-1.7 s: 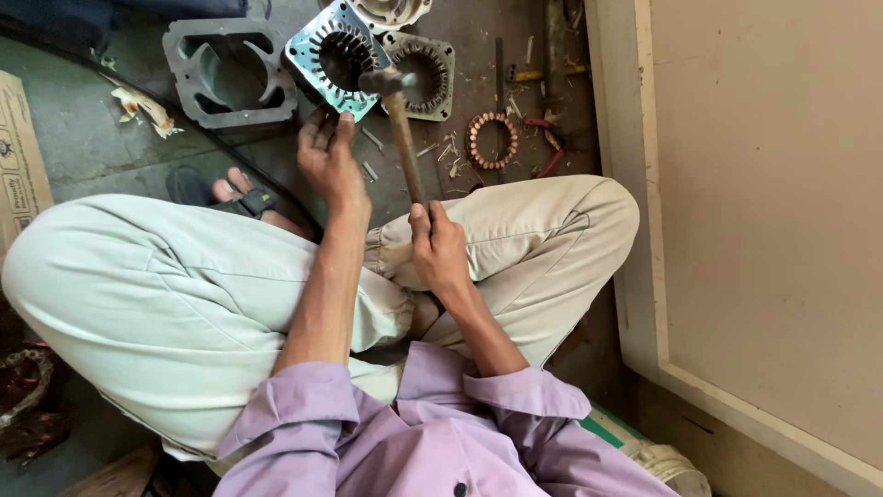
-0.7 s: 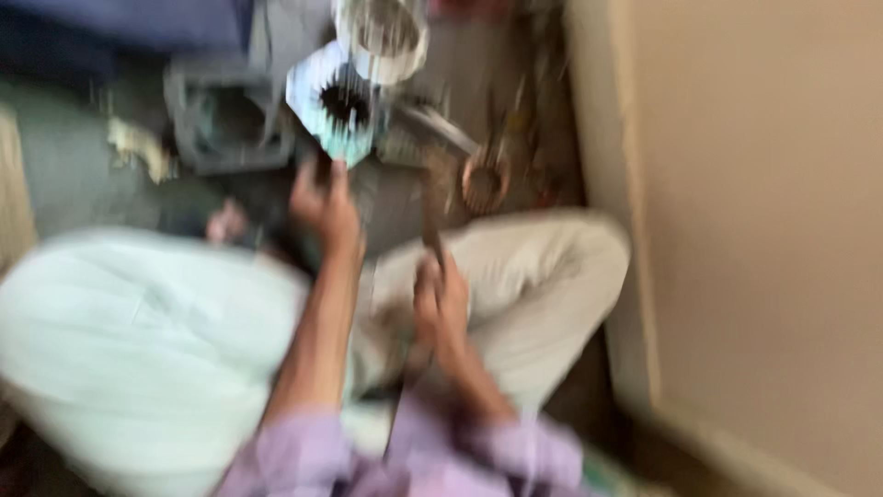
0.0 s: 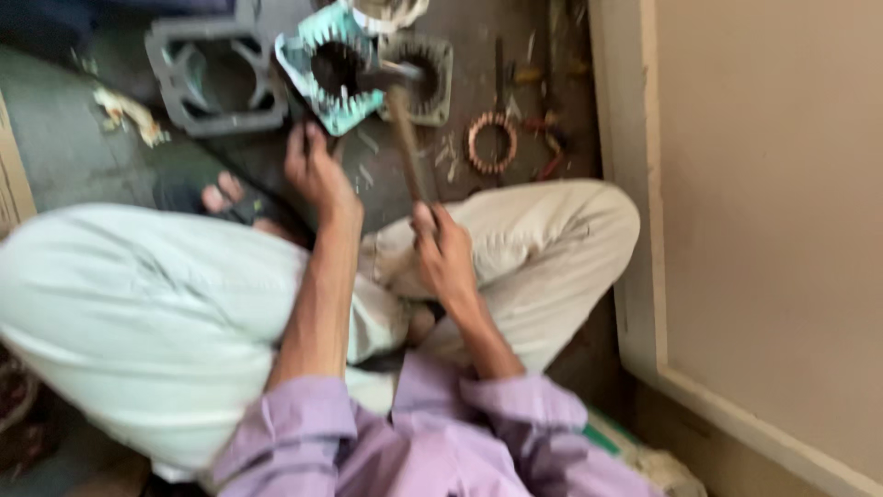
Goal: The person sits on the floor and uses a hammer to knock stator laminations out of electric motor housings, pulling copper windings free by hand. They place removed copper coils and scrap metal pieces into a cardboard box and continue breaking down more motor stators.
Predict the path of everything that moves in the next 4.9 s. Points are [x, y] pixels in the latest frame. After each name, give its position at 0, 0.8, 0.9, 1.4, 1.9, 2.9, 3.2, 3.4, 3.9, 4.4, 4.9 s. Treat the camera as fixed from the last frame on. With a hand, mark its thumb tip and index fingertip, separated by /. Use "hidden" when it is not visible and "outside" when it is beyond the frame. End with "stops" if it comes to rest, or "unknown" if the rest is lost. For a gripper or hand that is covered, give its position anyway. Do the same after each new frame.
wooden-handled hammer: [407, 142] [433, 114] [439, 111] [452, 117] [450, 115] [420, 102] [422, 97] [420, 98] [424, 92] [428, 104] [424, 123]
left hand: [306, 108]/[307, 90] [305, 112]/[301, 95] [309, 120]/[310, 107] [295, 181]/[292, 179] [319, 171]/[304, 164] [298, 127]/[288, 116] [332, 131]/[298, 107] [349, 131]/[329, 115] [369, 146]/[341, 107] [349, 134]/[324, 122] [390, 176]/[389, 181]
right hand: [427, 209]/[421, 224] [435, 178]/[423, 204] [440, 183]/[424, 206] [449, 180]/[427, 200] [442, 165]/[433, 189] [418, 154]/[408, 171] [415, 139]/[408, 155] [415, 138]/[411, 152] [421, 127]/[418, 145] [420, 147]/[426, 169] [407, 168]/[430, 155]

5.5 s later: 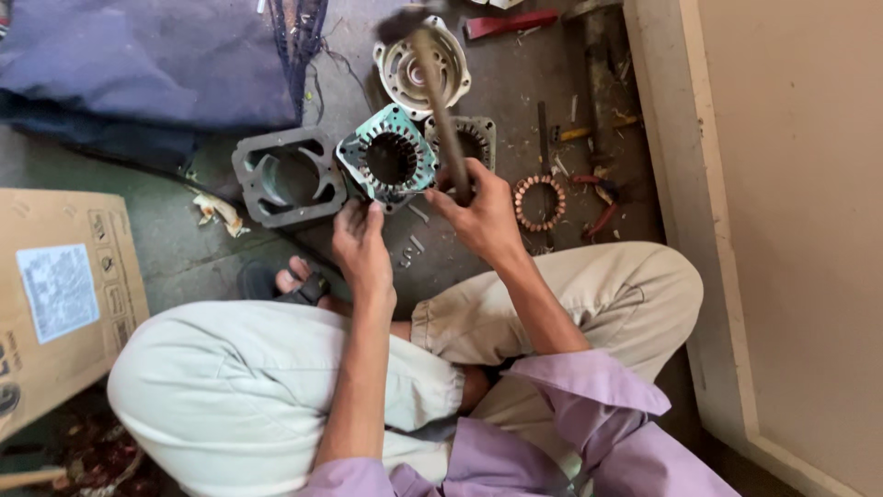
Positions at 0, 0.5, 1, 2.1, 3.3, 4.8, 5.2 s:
wooden-handled hammer: [436, 99] [345, 109] [352, 116] [466, 226] [431, 240] [437, 242] [460, 249]
shiny teal stator lamination stack: [388, 159] [383, 150] [378, 149] [383, 155] [375, 162] [395, 178] [394, 178]
small metal punch: [370, 204] [373, 193] [376, 181] [387, 181] hidden [390, 211] [392, 206]
left hand: [384, 220]/[370, 207] [385, 205]/[353, 186] [385, 198]/[376, 175] [389, 183]/[385, 170] [380, 214]/[362, 181] [397, 211]/[385, 198] [397, 208]/[388, 193]
right hand: [429, 194]/[444, 181] [391, 199]/[396, 165] [380, 194]/[404, 175] [472, 286]/[462, 284] [467, 301]/[462, 281] [460, 298]/[453, 289] [485, 312]/[474, 296]

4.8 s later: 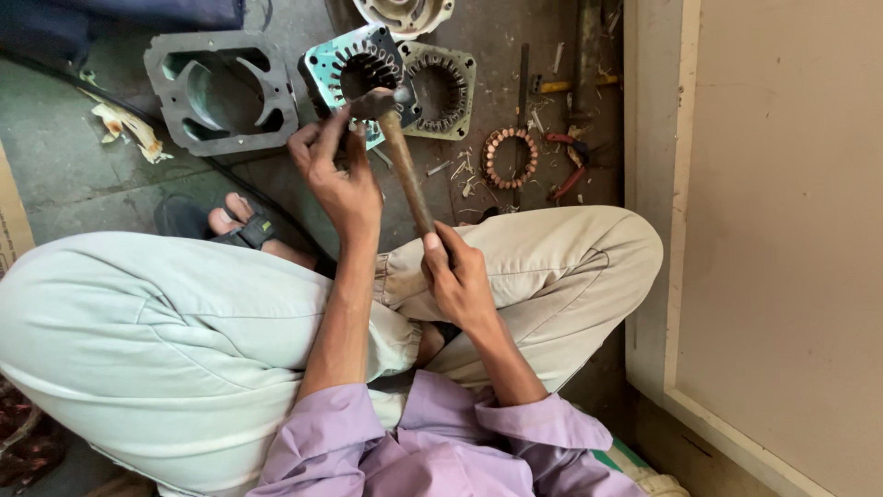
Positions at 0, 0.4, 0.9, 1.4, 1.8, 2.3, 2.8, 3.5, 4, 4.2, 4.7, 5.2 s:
wooden-handled hammer: [407, 173] [436, 182] [468, 170] [445, 178] [414, 164] [534, 123] [464, 78] [451, 76] [463, 64] [442, 72] [436, 79] [406, 85]
shiny teal stator lamination stack: [362, 81] [360, 81] [359, 81] [356, 79] [349, 74] [355, 83] [362, 103] [348, 108] [337, 115] [304, 106] stops
small metal punch: [352, 127] [355, 121] [356, 118] [358, 116] [356, 124] [353, 135] [350, 145] [341, 151] [326, 159] [286, 145] [282, 112] [247, 146]
left hand: [361, 129]/[346, 109] [360, 125]/[350, 104] [360, 121]/[351, 93] [354, 122]/[353, 109] [349, 124]/[344, 95] [360, 129]/[353, 107] [352, 141]/[350, 127] [345, 153]/[341, 141] [333, 155]/[328, 143] [305, 147]/[299, 135] [293, 132]/[282, 119] [264, 144]/[247, 135]
right hand: [431, 240]/[421, 230] [460, 257]/[447, 239] [469, 252]/[460, 233] [448, 244]/[442, 224] [440, 248]/[438, 236] [489, 192]/[481, 195] [437, 94]/[462, 97] [427, 95]/[441, 99] [433, 98]/[444, 94] [415, 101]/[425, 89] [411, 101]/[422, 94] [384, 123]/[390, 122]

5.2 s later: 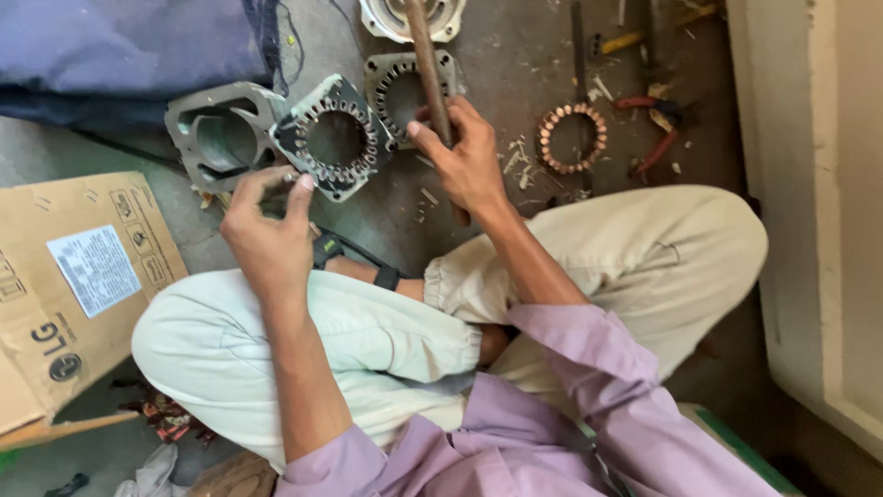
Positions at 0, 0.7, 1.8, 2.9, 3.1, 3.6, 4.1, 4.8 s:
wooden-handled hammer: [430, 83] [431, 71] [400, 63] [414, 126] [401, 101] [396, 113] [396, 119] [440, 100]
shiny teal stator lamination stack: [331, 138] [332, 141] [331, 138] [339, 123] [333, 117] [353, 109] [358, 105] [351, 111]
small metal punch: [287, 181] [276, 154] [294, 126] hidden hidden [334, 152] [340, 150] [331, 159]
left hand: [300, 176]/[286, 170] [281, 157]/[273, 151] [302, 128]/[290, 114] [312, 100]/[296, 89] [323, 117]/[297, 102] [343, 134]/[332, 131] [345, 136]/[337, 131] [346, 139]/[341, 131]
right hand: [413, 128]/[423, 123] [412, 126]/[418, 133] [404, 133]/[432, 157] [427, 162]/[429, 173] [424, 152]/[418, 160] [427, 166]/[428, 178] [427, 169]/[433, 181] [453, 164]/[457, 177]

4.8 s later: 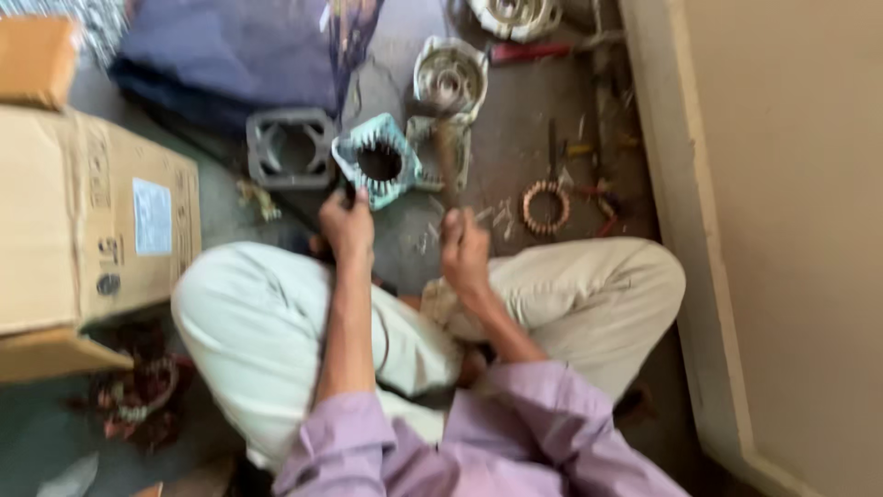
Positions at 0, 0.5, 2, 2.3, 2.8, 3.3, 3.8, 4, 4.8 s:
wooden-handled hammer: [448, 166] [443, 161] [450, 155] [433, 159] [401, 179] [401, 189] [426, 195] [406, 194] [486, 161]
small metal punch: [350, 195] hidden [342, 172] [338, 167] [345, 166] [349, 164] [346, 164] stops
left hand: [368, 180]/[363, 176] [372, 144]/[363, 140] [354, 170]/[346, 163] [350, 162]/[340, 159] [359, 158]/[351, 154] [362, 153]/[351, 149] [358, 142]/[346, 136] [363, 148]/[356, 134] [356, 136]/[344, 133]
right hand: [451, 213]/[450, 228] [446, 202]/[437, 221] [450, 198]/[436, 215] [448, 211]/[447, 222] [426, 226]/[433, 233] [419, 237]/[430, 239] [432, 240]/[437, 238] [426, 243]/[430, 230] [480, 213]/[477, 219]

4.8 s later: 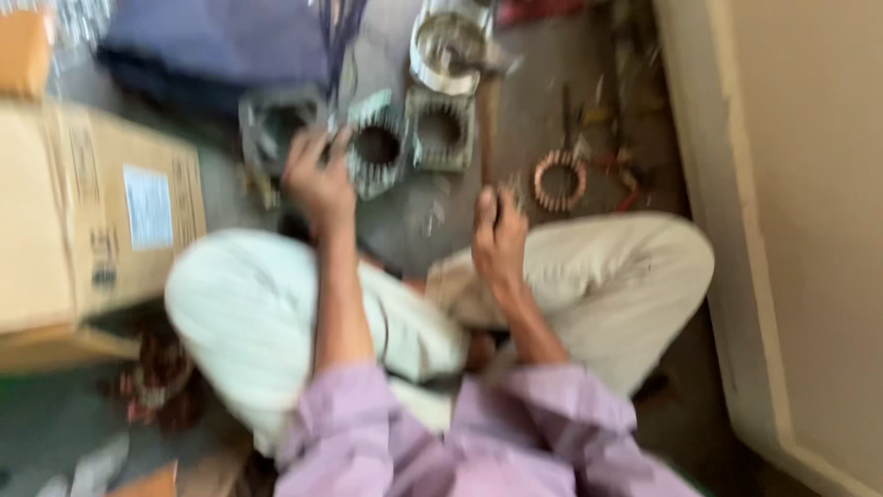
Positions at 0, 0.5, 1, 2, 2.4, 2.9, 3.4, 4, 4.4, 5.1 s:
wooden-handled hammer: [490, 138] [460, 142] [455, 149] [404, 178] [398, 176] [419, 155] [438, 157] [401, 186] [418, 167] [407, 164]
small metal punch: [327, 152] [335, 136] [327, 137] [343, 143] [323, 144] [298, 146] [326, 140] stops
left hand: [343, 120]/[330, 117] [353, 134]/[345, 130] [344, 133]/[334, 126] [355, 134]/[343, 128] [334, 139]/[334, 118] [323, 122]/[314, 119] [350, 134]/[337, 137] [365, 150]/[325, 131] [355, 136]/[335, 126] [357, 126]/[342, 122]
right hand: [484, 196]/[483, 202] [466, 196]/[459, 215] [465, 200]/[457, 216] [421, 223]/[431, 222] [423, 222]/[425, 222] [433, 211]/[434, 226] [446, 204]/[443, 224] [425, 228]/[430, 232] [439, 216]/[444, 223] [429, 212]/[433, 209]

